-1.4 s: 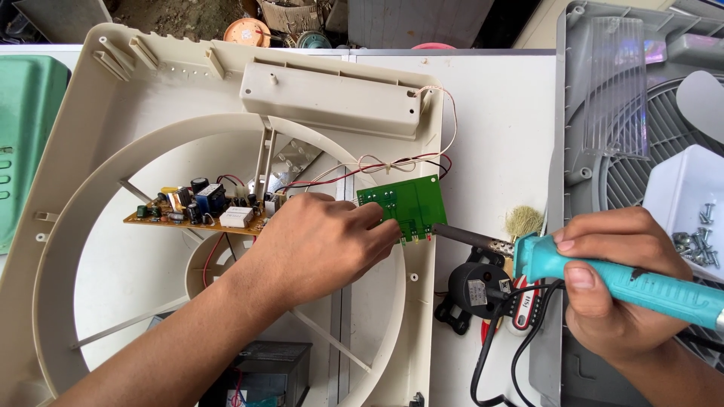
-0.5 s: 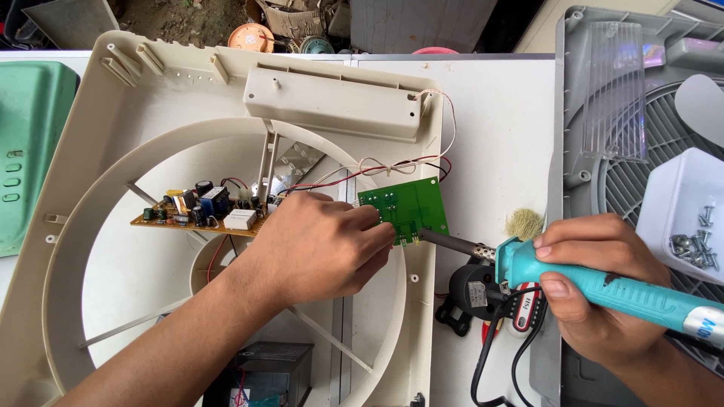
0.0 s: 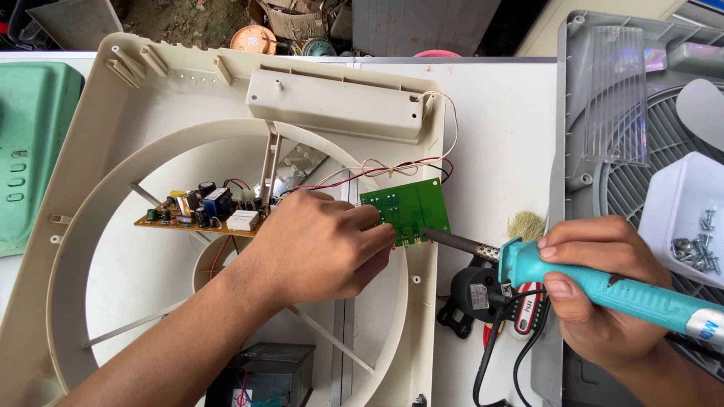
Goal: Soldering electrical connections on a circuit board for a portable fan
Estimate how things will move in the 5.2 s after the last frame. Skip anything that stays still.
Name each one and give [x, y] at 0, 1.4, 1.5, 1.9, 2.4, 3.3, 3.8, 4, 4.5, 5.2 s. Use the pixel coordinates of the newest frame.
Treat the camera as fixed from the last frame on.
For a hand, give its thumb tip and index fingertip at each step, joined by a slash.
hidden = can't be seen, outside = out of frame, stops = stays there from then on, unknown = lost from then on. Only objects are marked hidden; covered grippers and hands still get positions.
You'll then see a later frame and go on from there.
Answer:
teal soldering iron: [569, 275] [561, 273] [560, 273] [559, 275] [555, 279] [543, 282] [543, 282] [547, 281] [529, 276] [528, 276]
left hand: [380, 236]/[355, 250] [368, 235]/[346, 250] [369, 234]/[347, 250] [367, 237]/[346, 251] [356, 236]/[337, 251] [353, 238]/[338, 248] [352, 238]/[332, 248] [349, 236]/[331, 245] [349, 226]/[329, 239] [347, 222]/[327, 235]
right hand: [555, 270]/[552, 253] [541, 277]/[540, 254] [541, 277]/[540, 254] [542, 277]/[538, 257] [529, 285]/[526, 257] [516, 288]/[516, 260] [516, 287]/[515, 261] [520, 287]/[519, 259] [501, 287]/[505, 254] [501, 286]/[503, 254]

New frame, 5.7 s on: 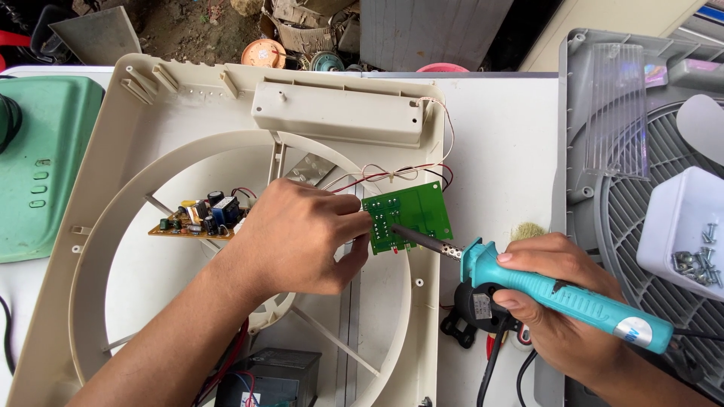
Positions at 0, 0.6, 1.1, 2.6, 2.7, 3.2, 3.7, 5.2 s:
teal soldering iron: [531, 285] [525, 284] [528, 282] [555, 245] [555, 245] [554, 247] [548, 249] [542, 247]
left hand: [356, 230]/[335, 243] [355, 228]/[337, 242] [354, 224]/[338, 236] [366, 218]/[350, 230] [368, 217]/[350, 230] [364, 219]/[347, 229] [365, 220]/[346, 231] [359, 210]/[345, 218]
right hand: [505, 294]/[507, 262] [495, 294]/[500, 261] [501, 294]/[505, 258] [543, 238]/[541, 230] [541, 238]/[541, 229] [541, 240]/[540, 232] [532, 243]/[533, 231] [525, 246]/[527, 232]

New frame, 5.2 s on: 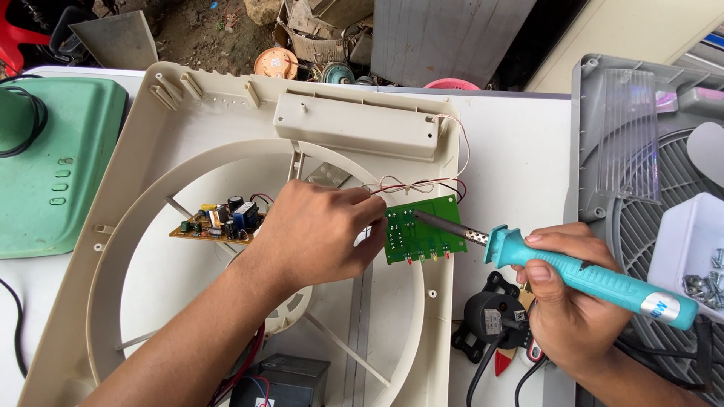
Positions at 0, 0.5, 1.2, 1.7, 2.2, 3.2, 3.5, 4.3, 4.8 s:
teal soldering iron: [553, 265] [540, 267] [528, 268] [523, 267] [531, 267] [533, 274] [530, 274] [506, 274] [506, 274]
left hand: [373, 220]/[359, 227] [366, 218]/[350, 226] [363, 220]/[348, 229] [361, 219]/[345, 228] [362, 222]/[349, 228] [361, 230]/[348, 236] [360, 228]/[345, 235] [356, 221]/[343, 226] [356, 223]/[345, 228]
right hand: [537, 262]/[539, 249] [526, 270]/[526, 248] [510, 273]/[512, 247] [504, 275]/[506, 247] [516, 271]/[514, 248] [518, 274]/[516, 254] [514, 276]/[513, 252] [484, 285]/[490, 252] [485, 286]/[490, 253]

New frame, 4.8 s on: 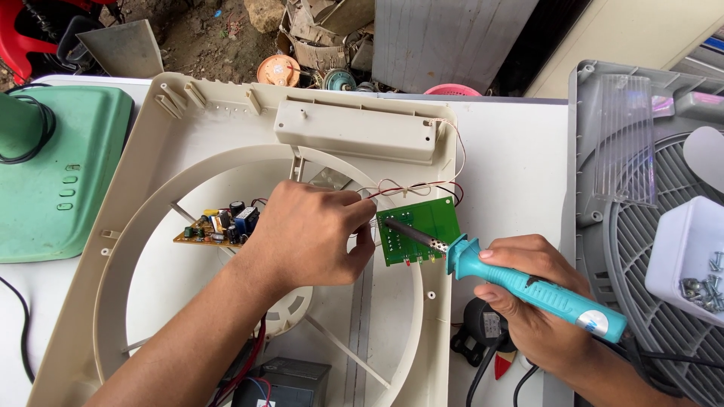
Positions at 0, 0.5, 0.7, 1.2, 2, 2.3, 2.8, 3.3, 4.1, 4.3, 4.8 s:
teal soldering iron: [505, 277] [507, 276] [507, 277] [507, 277] [518, 277] [532, 281] [529, 283] [527, 283] [527, 286] stops
thin solder wire: [377, 217] [377, 218] [377, 219] [377, 219] [378, 223] [384, 231] [384, 234] [384, 236] stops
left hand: [357, 227]/[346, 232] [356, 230]/[344, 233] [356, 232]/[342, 235] [354, 234]/[342, 237] [352, 240]/[340, 244] [355, 246]/[343, 248] [353, 249]/[344, 249] [354, 247]/[340, 250] [357, 253]/[342, 254] stops
right hand: [483, 290]/[488, 257] [487, 287]/[490, 259] [485, 288]/[491, 258] [487, 290]/[490, 258] [502, 285]/[503, 257] [519, 282]/[517, 261] [515, 282]/[510, 263] [510, 283]/[508, 265] [513, 282]/[508, 267] [513, 281]/[510, 268] [518, 283]/[515, 269]

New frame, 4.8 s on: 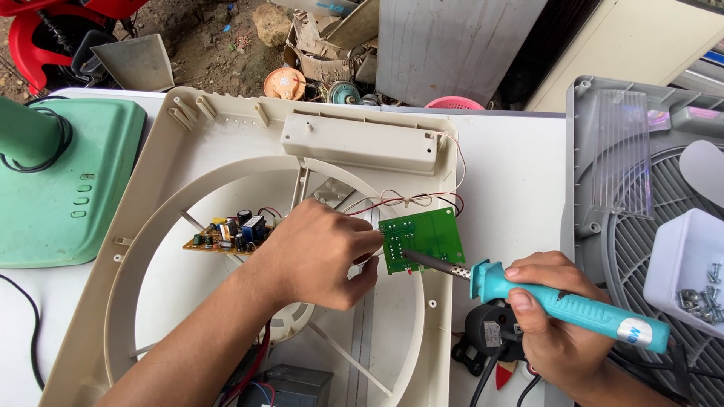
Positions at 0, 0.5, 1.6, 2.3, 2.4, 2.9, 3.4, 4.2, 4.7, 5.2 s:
teal soldering iron: [533, 295] [539, 296] [533, 299] [537, 294] [536, 294] [540, 299] [557, 307] [550, 310] stops
thin solder wire: [389, 249] [391, 251] [390, 249] [390, 245] [391, 245] [390, 245] [400, 259] stops
left hand: [361, 264]/[343, 263] [374, 260]/[350, 264] [372, 257]/[347, 261] [370, 253]/[346, 259] [372, 248]/[345, 258] [374, 252]/[347, 260] [381, 257]/[350, 269] [364, 278]/[346, 279] stops
right hand: [518, 292]/[516, 278] [526, 289]/[521, 279] [517, 291]/[514, 280] [523, 289]/[518, 277] [522, 289]/[518, 277] [527, 294]/[523, 280] [544, 299]/[540, 287] [538, 301]/[529, 289] stops

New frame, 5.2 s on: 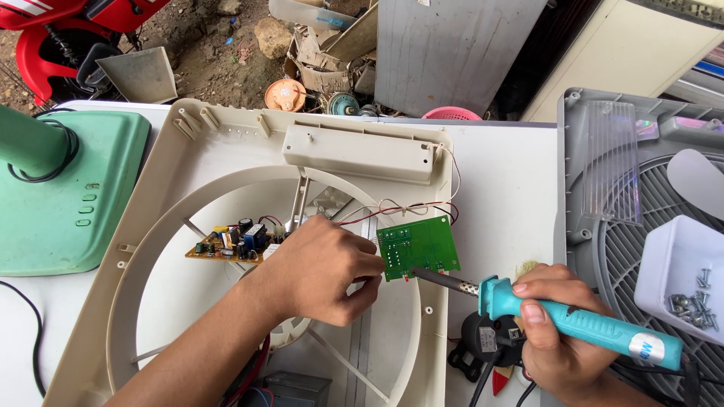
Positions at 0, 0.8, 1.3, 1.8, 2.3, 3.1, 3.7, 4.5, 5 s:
teal soldering iron: [544, 313] [560, 307] [557, 307] [558, 307] [570, 301] [573, 308] [588, 293] [560, 247] [525, 230]
thin solder wire: [395, 268] [403, 265] [404, 266] [405, 267] [411, 263] [415, 269] [401, 241] [410, 282] [249, 177]
left hand: [365, 283]/[348, 284] [372, 279]/[353, 284] [370, 280]/[351, 285] [373, 279]/[354, 285] [381, 277]/[358, 284] [385, 279]/[365, 286] [383, 247]/[358, 260] [384, 325]/[392, 314] [273, 237]/[281, 222]
right hand: [531, 304]/[524, 295] [550, 296]/[547, 289] [548, 295]/[543, 289] [549, 296]/[544, 290] [565, 289]/[558, 284] [567, 297]/[557, 291] [588, 288]/[579, 275] [547, 223]/[579, 268] [527, 199]/[544, 225]

